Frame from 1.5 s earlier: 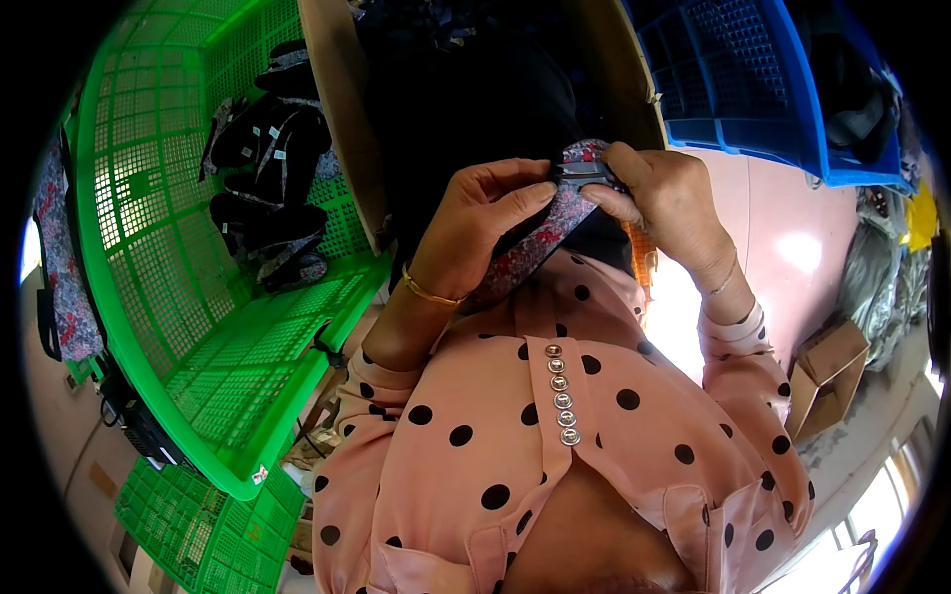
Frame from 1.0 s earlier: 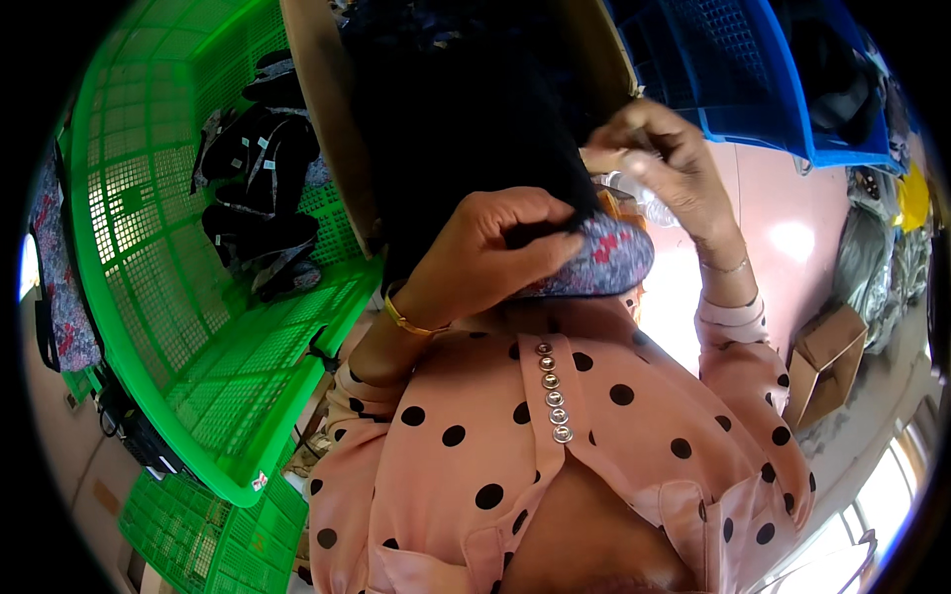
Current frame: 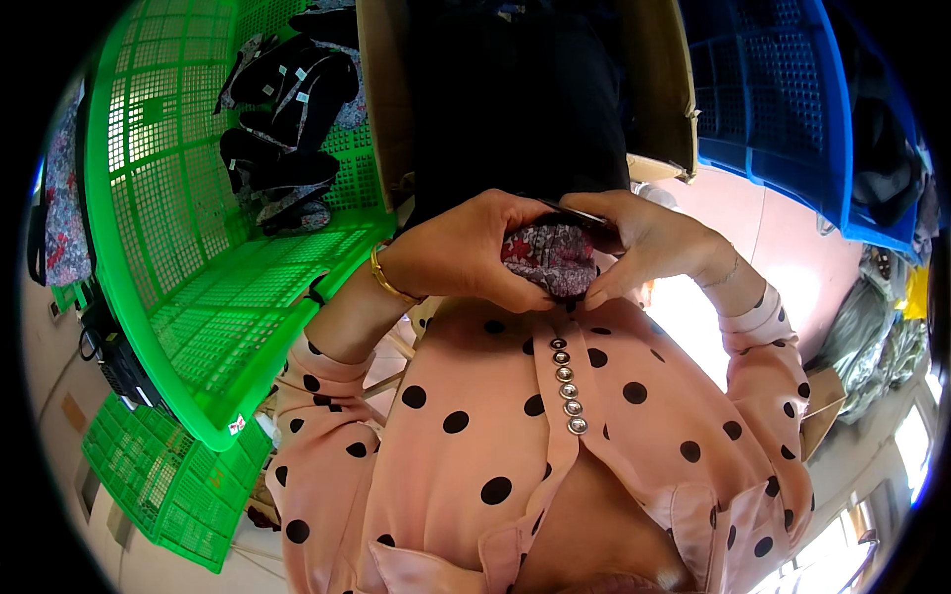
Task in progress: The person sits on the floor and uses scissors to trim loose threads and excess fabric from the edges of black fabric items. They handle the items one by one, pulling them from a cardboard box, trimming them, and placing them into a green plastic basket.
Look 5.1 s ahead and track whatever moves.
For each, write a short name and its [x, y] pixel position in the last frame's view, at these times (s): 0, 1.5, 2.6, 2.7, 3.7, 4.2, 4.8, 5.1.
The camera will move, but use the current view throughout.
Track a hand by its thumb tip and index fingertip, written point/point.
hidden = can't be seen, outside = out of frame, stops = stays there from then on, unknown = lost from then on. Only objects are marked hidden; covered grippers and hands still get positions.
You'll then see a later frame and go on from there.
small metal thread snips: [582, 217] [636, 143] [604, 113] [620, 111] [610, 204] [620, 170] [567, 230] [597, 257]
floral shoe upper with black lining: [550, 255] [560, 151] [562, 140] [560, 139] [536, 136] [543, 144] [566, 270] [569, 276]
left hand: [554, 306]/[572, 262] [535, 129]/[544, 107] [557, 82]/[555, 77] [541, 64]/[544, 58] [498, 69]/[500, 56] [583, 235]/[557, 169] [557, 285]/[568, 238] [556, 318]/[562, 282]
right hand: [582, 311]/[554, 243] [630, 154]/[640, 156] [594, 128]/[615, 132] [605, 119]/[616, 126] [577, 229]/[605, 166] [588, 186]/[589, 176] [562, 235]/[567, 182] [575, 319]/[580, 274]

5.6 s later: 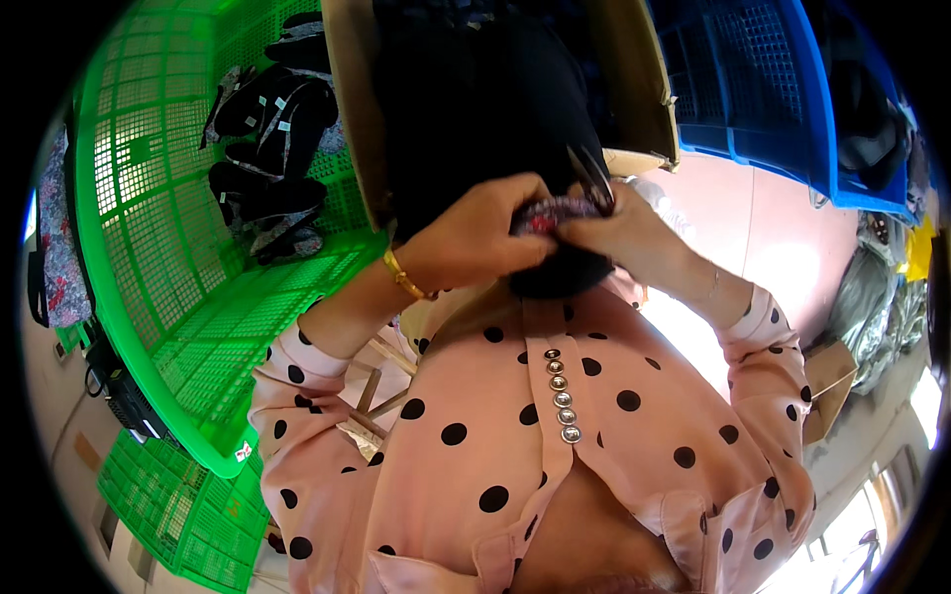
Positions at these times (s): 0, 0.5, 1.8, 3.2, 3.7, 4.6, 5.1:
small metal thread snips: [593, 181] [557, 115] [569, 44] [563, 112] [628, 184] [628, 180] [594, 179]
floral shoe upper with black lining: [556, 241] [509, 144] [533, 95] [293, 122] stops
floral shoe upper with black lining: hidden hidden hidden [445, 167] [544, 217] stops
left hand: [546, 246]/[542, 223] [502, 115]/[492, 98] [489, 47]/[477, 27] [501, 205]/[520, 180] [544, 212]/[540, 180] [549, 191]/[544, 166] [542, 163]/[537, 162]
right hand: [555, 226]/[567, 229] [535, 143]/[533, 104] [563, 56]/[578, 47] [529, 149]/[522, 128] [603, 215]/[581, 183] [604, 205]/[586, 179] [589, 191]/[623, 180]

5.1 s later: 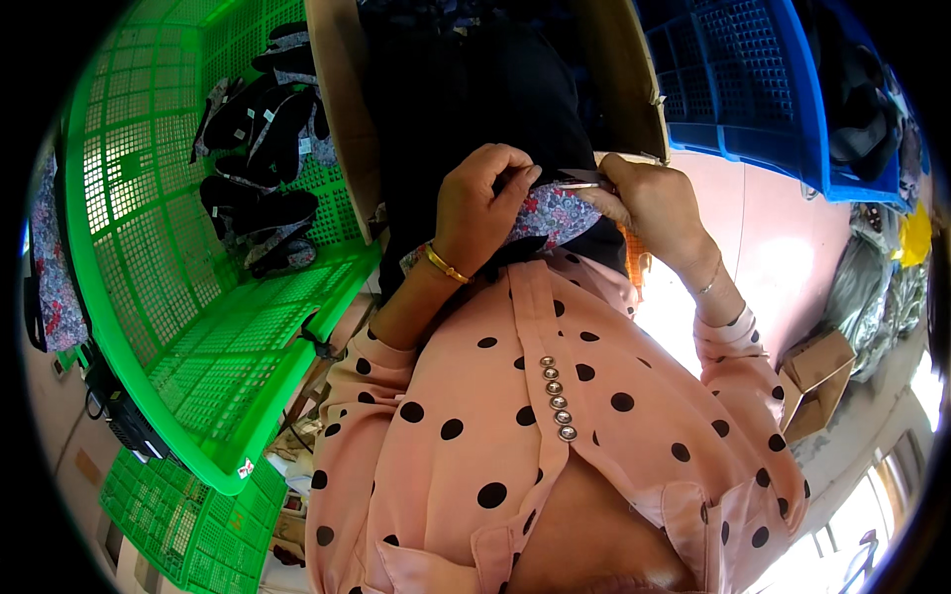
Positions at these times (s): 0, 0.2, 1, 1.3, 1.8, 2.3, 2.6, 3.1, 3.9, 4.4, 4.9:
small metal thread snips: [584, 184] [561, 178] [675, 127] [605, 122] [632, 87] [535, 154] [591, 97] [577, 72] [543, 121] [504, 113] [610, 102]
floral shoe upper with black lining: [538, 220] [537, 219] [533, 160] [479, 137] [472, 158] [479, 160] [482, 163] [477, 152] [480, 149] [482, 144] [476, 163]
left hand: [531, 170]/[526, 169] [530, 170]/[526, 169] [534, 129]/[537, 87] [424, 76]/[444, 49] [420, 108]/[433, 86] [431, 114]/[444, 90] [426, 123]/[435, 99] [431, 113]/[434, 85] [498, 106]/[491, 97] [474, 95]/[471, 86] [454, 102]/[483, 90]
right hand: [580, 196]/[613, 184] [560, 197]/[599, 181] [639, 135]/[613, 139] [545, 140]/[555, 97] [574, 98]/[569, 111] [520, 169]/[528, 143] [553, 128]/[559, 140] [542, 95]/[548, 115] [532, 138]/[553, 118] [506, 121]/[536, 118] [630, 102]/[596, 140]

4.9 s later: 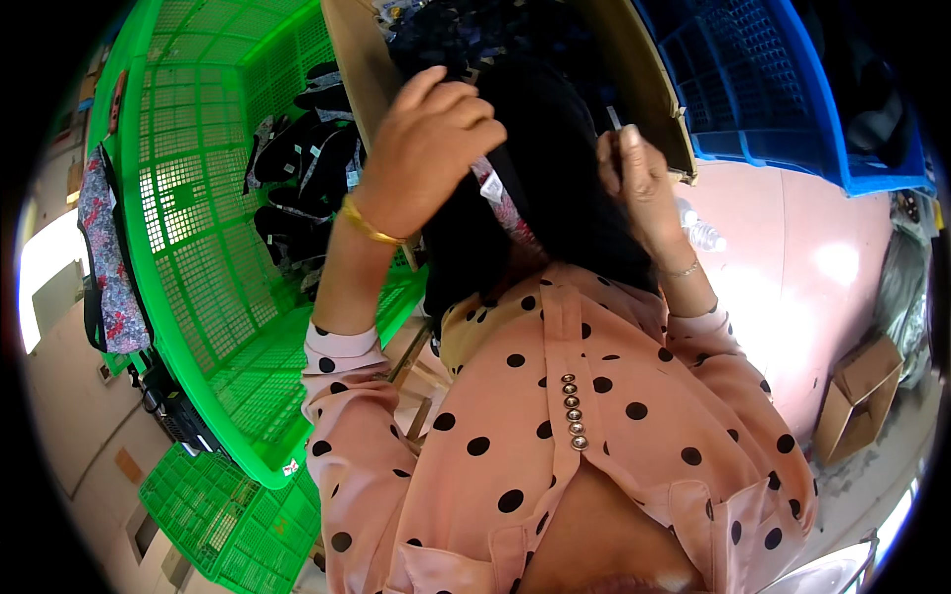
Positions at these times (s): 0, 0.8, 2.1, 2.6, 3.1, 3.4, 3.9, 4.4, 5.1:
small metal thread snips: [615, 125] [619, 190] [587, 178] [617, 148] [578, 192] [579, 194] [648, 154] [588, 254] [595, 267]
floral shoe upper with black lining: [493, 196] [523, 217] [515, 227] [521, 219] [533, 241] [540, 244] [571, 254] [559, 312] [559, 322]
left hand: [469, 142]/[493, 129] [502, 195]/[500, 177] [583, 158]/[574, 158] [524, 178]/[511, 160] [540, 200]/[540, 188] [544, 205]/[550, 190] [567, 247]/[567, 227] [523, 310]/[541, 274] [543, 385]/[560, 329]
right hand: [632, 123]/[607, 163] [623, 201]/[623, 212] [574, 193]/[598, 197] [621, 153]/[617, 185] [576, 214]/[603, 188] [575, 213]/[608, 192] [632, 181]/[640, 191] [575, 313]/[561, 284] [591, 343]/[572, 300]

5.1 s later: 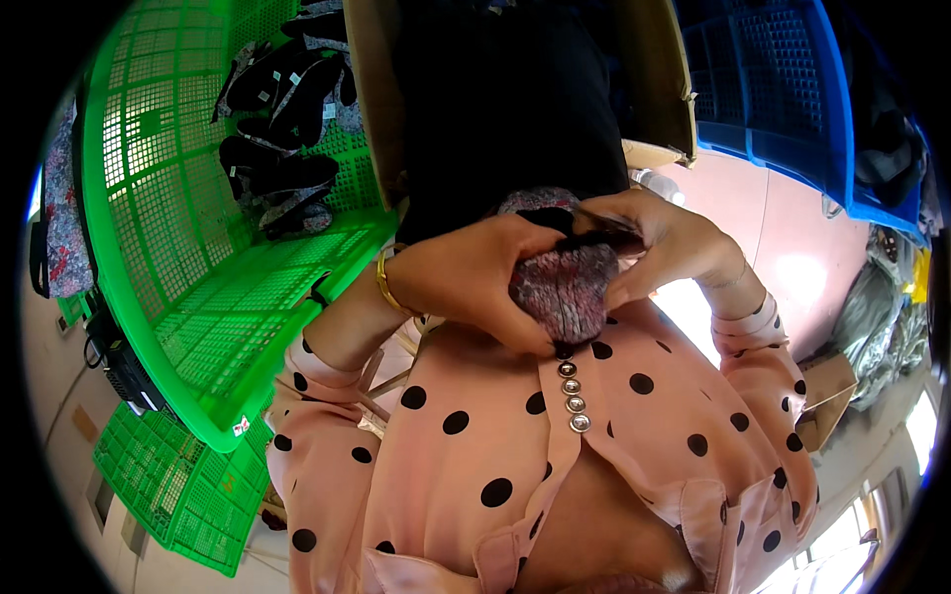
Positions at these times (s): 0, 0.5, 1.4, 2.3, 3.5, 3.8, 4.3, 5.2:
small metal thread snips: [609, 226] [579, 161] [589, 117] [606, 120] [613, 99] [580, 201] [602, 171] [585, 141]
floral shoe upper with black lining: [562, 279] [541, 192] [519, 138] [540, 138] [463, 127] [498, 124] [527, 131] [564, 266]
left hand: [539, 346]/[559, 287] [528, 206]/[535, 184] [481, 96]/[489, 91] [541, 84]/[557, 76] [458, 71]/[433, 50] [460, 71]/[466, 60] [584, 223]/[554, 171] [563, 298]/[564, 271]
right hand: [597, 306]/[577, 257] [557, 212]/[570, 178] [574, 125]/[587, 103] [594, 132]/[626, 135] [575, 120]/[587, 83] [563, 214]/[586, 152] [584, 177]/[588, 164] [568, 295]/[569, 290]

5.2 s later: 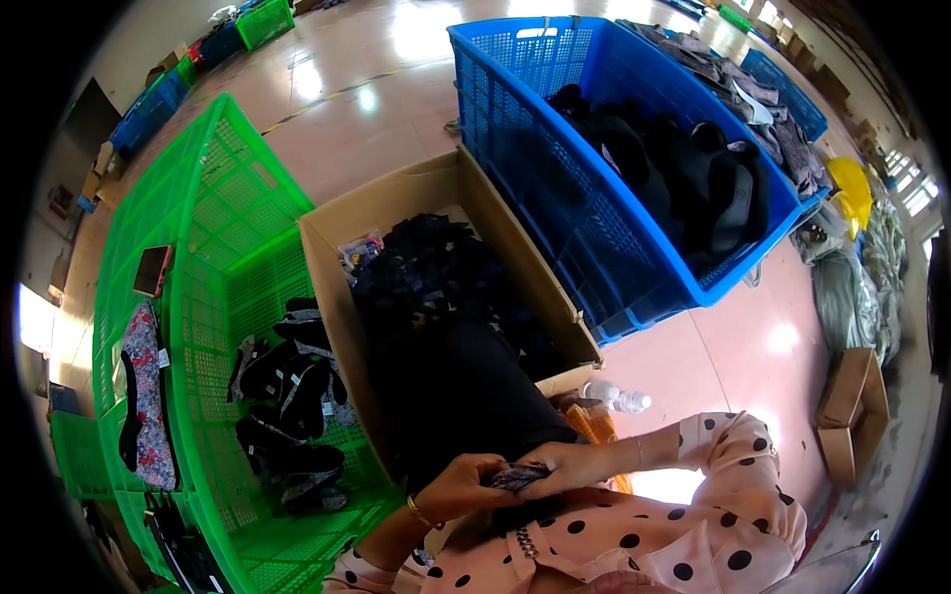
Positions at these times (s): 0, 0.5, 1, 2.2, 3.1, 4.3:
small metal thread snips: [503, 399] [492, 392] [483, 417] hidden hidden hidden
floral shoe upper with black lining: [514, 481] [478, 428] [466, 434] [494, 429] [458, 418] [309, 308]
left hand: [521, 500]/[517, 485] [482, 435]/[475, 421] [461, 432]/[452, 419] [487, 456]/[491, 424] [446, 422]/[434, 396] [313, 327]/[307, 307]
right hand: [520, 496]/[527, 495] [482, 424]/[487, 422] [497, 451]/[484, 421] [513, 432]/[513, 422] [483, 408]/[468, 387] [484, 224]/[487, 234]

